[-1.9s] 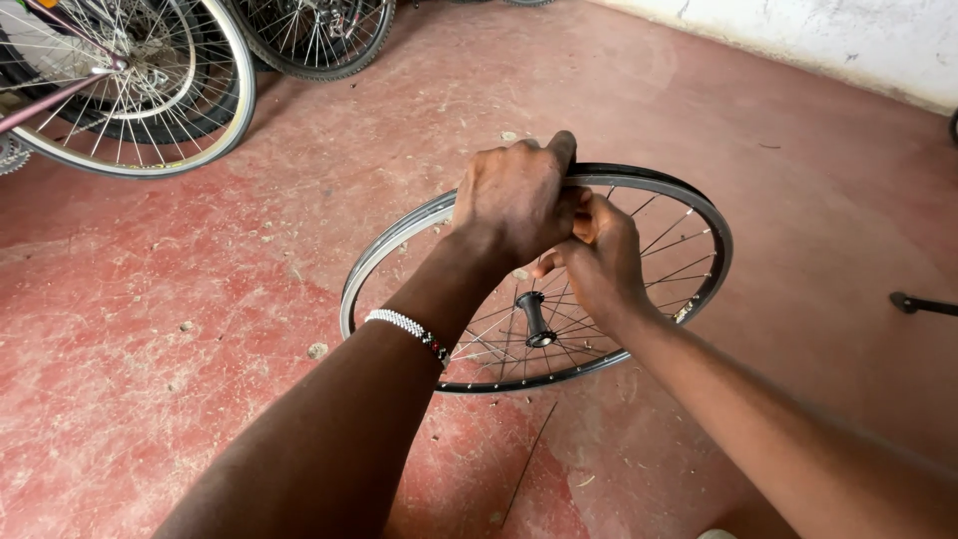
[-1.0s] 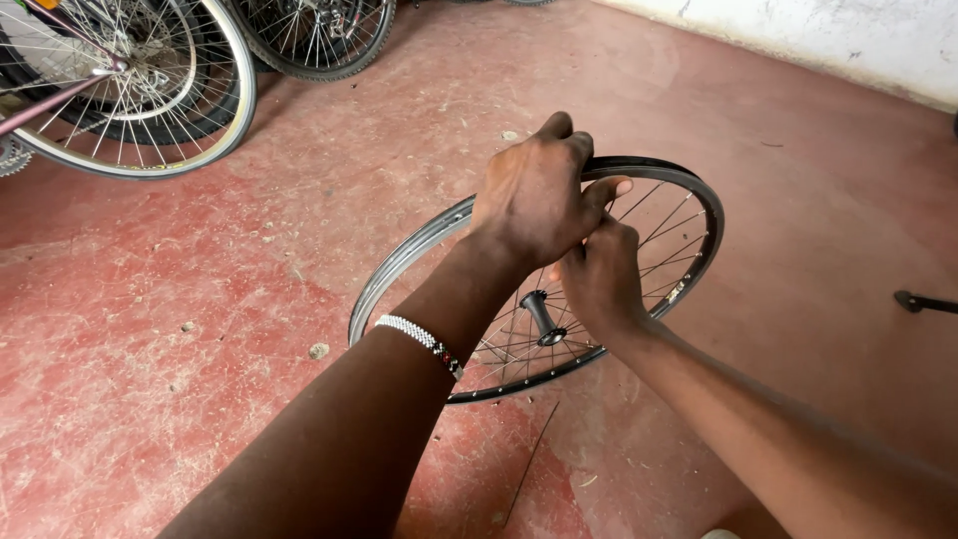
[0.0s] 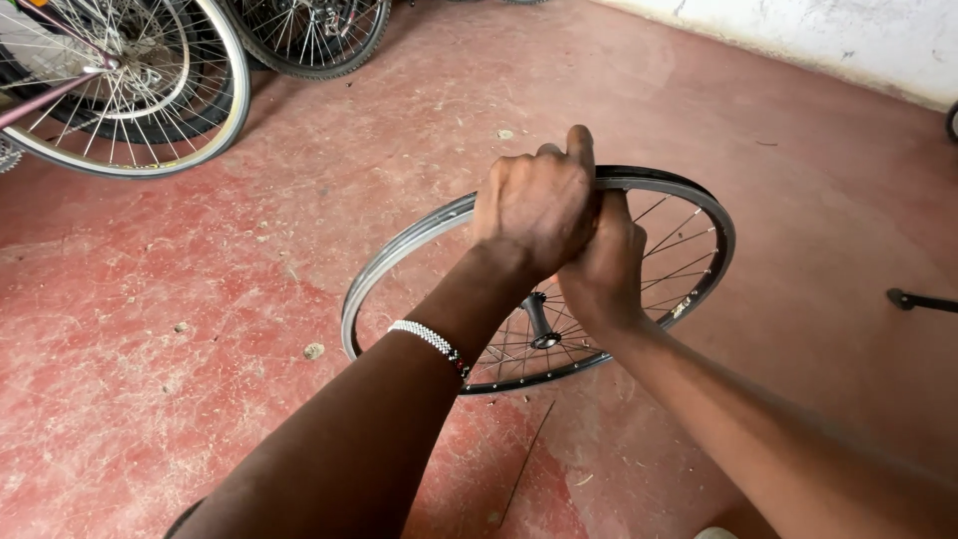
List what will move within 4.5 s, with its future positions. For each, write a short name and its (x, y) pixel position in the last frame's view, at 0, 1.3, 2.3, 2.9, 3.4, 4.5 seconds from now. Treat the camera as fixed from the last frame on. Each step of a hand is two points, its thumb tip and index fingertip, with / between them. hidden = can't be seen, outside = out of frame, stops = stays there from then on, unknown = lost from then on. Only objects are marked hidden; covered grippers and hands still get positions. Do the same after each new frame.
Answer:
left hand: (577, 205)/(569, 150) (544, 200)/(545, 181) (556, 191)/(560, 157) (569, 198)/(565, 185) (563, 190)/(579, 177) (574, 196)/(581, 176)
right hand: (559, 230)/(575, 217) (545, 214)/(551, 219) (539, 226)/(535, 224) (557, 228)/(545, 242) (533, 218)/(527, 227) (550, 206)/(526, 201)

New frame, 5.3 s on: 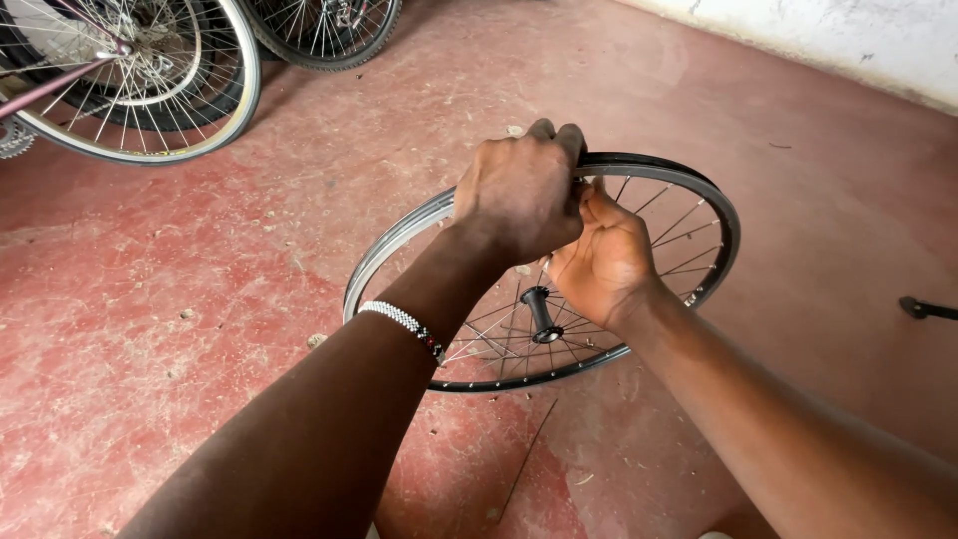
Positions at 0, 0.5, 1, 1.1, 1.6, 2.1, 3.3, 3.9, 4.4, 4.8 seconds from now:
small round metal spoke wrench: hidden (579, 195) hidden hidden hidden hidden (591, 198) (586, 205) (582, 211) (579, 215)
left hand: (566, 211)/(559, 167) (589, 205)/(598, 177) (576, 210)/(586, 171) (586, 205)/(575, 171) (595, 203)/(600, 170) (573, 205)/(590, 168) (574, 210)/(582, 180) (564, 192)/(563, 146) (582, 205)/(599, 168) (571, 201)/(583, 171)
right hand: (592, 175)/(586, 192) (586, 179)/(566, 174) (575, 190)/(565, 191) (570, 196)/(564, 199) (590, 196)/(595, 204) (578, 201)/(586, 201) (585, 200)/(590, 191) (570, 215)/(581, 197) (571, 199)/(585, 208) (575, 196)/(589, 202)

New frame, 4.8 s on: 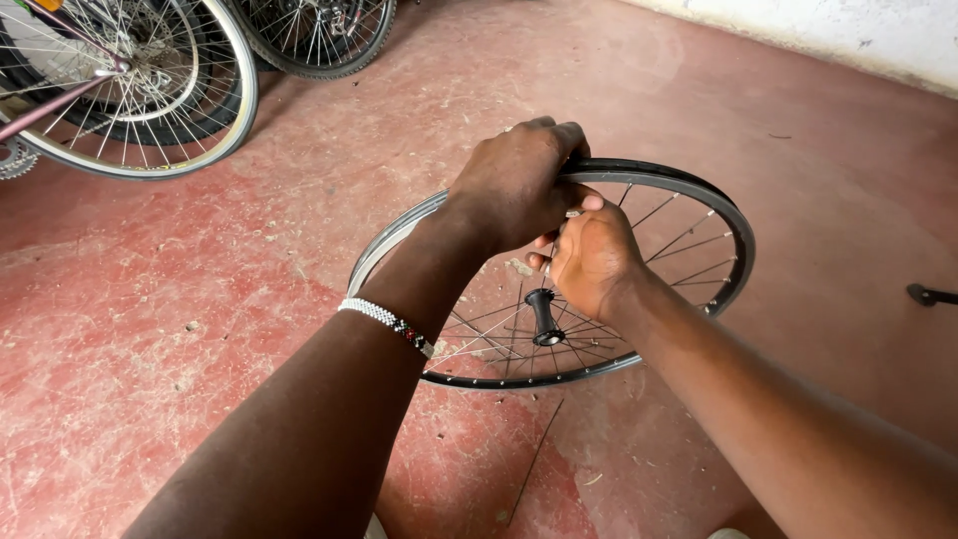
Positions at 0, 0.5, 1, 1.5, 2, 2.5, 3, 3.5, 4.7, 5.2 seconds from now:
small round metal spoke wrench: (573, 214) hidden hidden hidden hidden hidden hidden hidden (563, 186) (563, 186)
left hand: (565, 200)/(575, 169) (575, 182)/(555, 154) (570, 195)/(576, 166) (572, 193)/(579, 160) (562, 187)/(555, 151) (566, 194)/(577, 169) (573, 195)/(576, 165) (564, 190)/(549, 167) (567, 217)/(576, 167) (551, 205)/(554, 174)
right hand: (569, 194)/(583, 201) (561, 192)/(568, 203) (571, 179)/(575, 194) (575, 182)/(577, 202) (581, 188)/(564, 204) (593, 179)/(569, 194) (596, 182)/(564, 198) (565, 182)/(538, 186) (551, 204)/(564, 210) (559, 196)/(562, 204)

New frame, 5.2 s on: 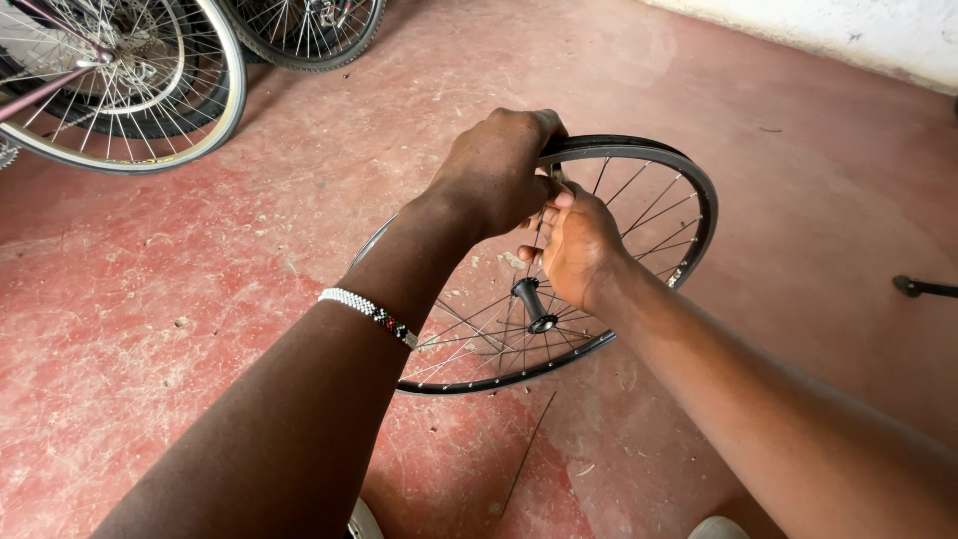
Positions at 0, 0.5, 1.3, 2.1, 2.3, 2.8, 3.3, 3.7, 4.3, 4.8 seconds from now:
small round metal spoke wrench: (558, 175) (559, 182) (560, 193) (564, 187) (564, 191) hidden hidden hidden (563, 183) (562, 200)
left hand: (546, 193)/(549, 162) (543, 165)/(531, 148) (556, 178)/(560, 167) (531, 189)/(564, 165) (540, 182)/(550, 167) (531, 170)/(526, 151) (545, 170)/(532, 164) (548, 168)/(537, 159) (551, 163)/(555, 155) (562, 163)/(551, 159)
right hand: (554, 185)/(557, 193) (550, 176)/(535, 187) (558, 181)/(555, 189) (549, 191)/(559, 202) (557, 183)/(568, 199) (555, 167)/(526, 167) (505, 203)/(524, 178) (546, 185)/(525, 176) (559, 188)/(537, 177) (556, 204)/(553, 226)

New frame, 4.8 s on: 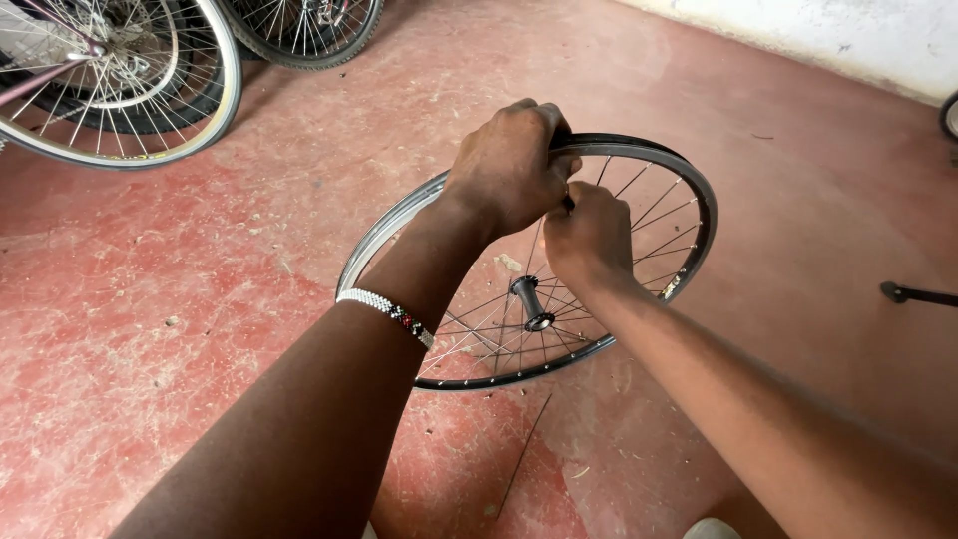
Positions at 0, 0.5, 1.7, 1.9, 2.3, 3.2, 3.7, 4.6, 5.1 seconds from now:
small round metal spoke wrench: (567, 202) (566, 190) (606, 191) (603, 196) (606, 201) (597, 209) (606, 204) (623, 194) (615, 203)
left hand: (569, 165)/(557, 161) (525, 180)/(521, 169) (537, 185)/(525, 166) (541, 179)/(527, 164) (529, 182)/(524, 161) (508, 180)/(518, 173) (533, 165)/(518, 117) (558, 158)/(559, 159) (555, 162)/(543, 165)
right hand: (561, 206)/(558, 228) (570, 204)/(565, 217) (579, 146)/(575, 139) (571, 144)/(572, 139) (577, 138)/(574, 137) (573, 139)/(571, 142) (579, 138)/(579, 141) (598, 127)/(595, 133) (586, 133)/(578, 141)

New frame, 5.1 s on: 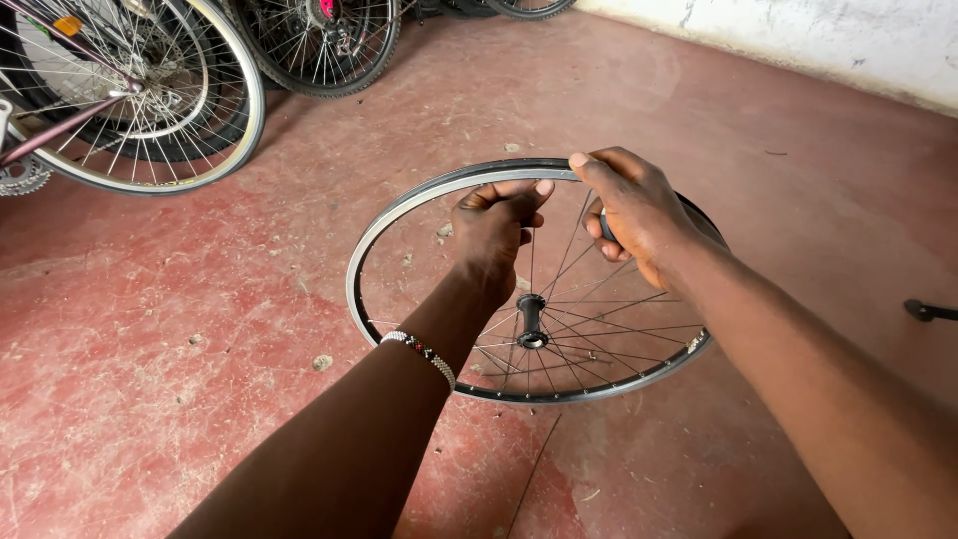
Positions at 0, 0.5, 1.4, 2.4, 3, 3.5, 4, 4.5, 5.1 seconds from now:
small round metal spoke wrench: (608, 226) (606, 227) (597, 236) hidden (590, 233) stops
left hand: (549, 188)/(537, 190) (542, 185)/(551, 180) (539, 189)/(534, 196) (533, 189)/(534, 192) stops
right hand: (576, 161)/(570, 167) (579, 158)/(574, 168) (575, 163)/(569, 177) (568, 161)/(564, 180) (569, 159)/(563, 178) (557, 162)/(553, 178) (570, 158)/(565, 176) stops

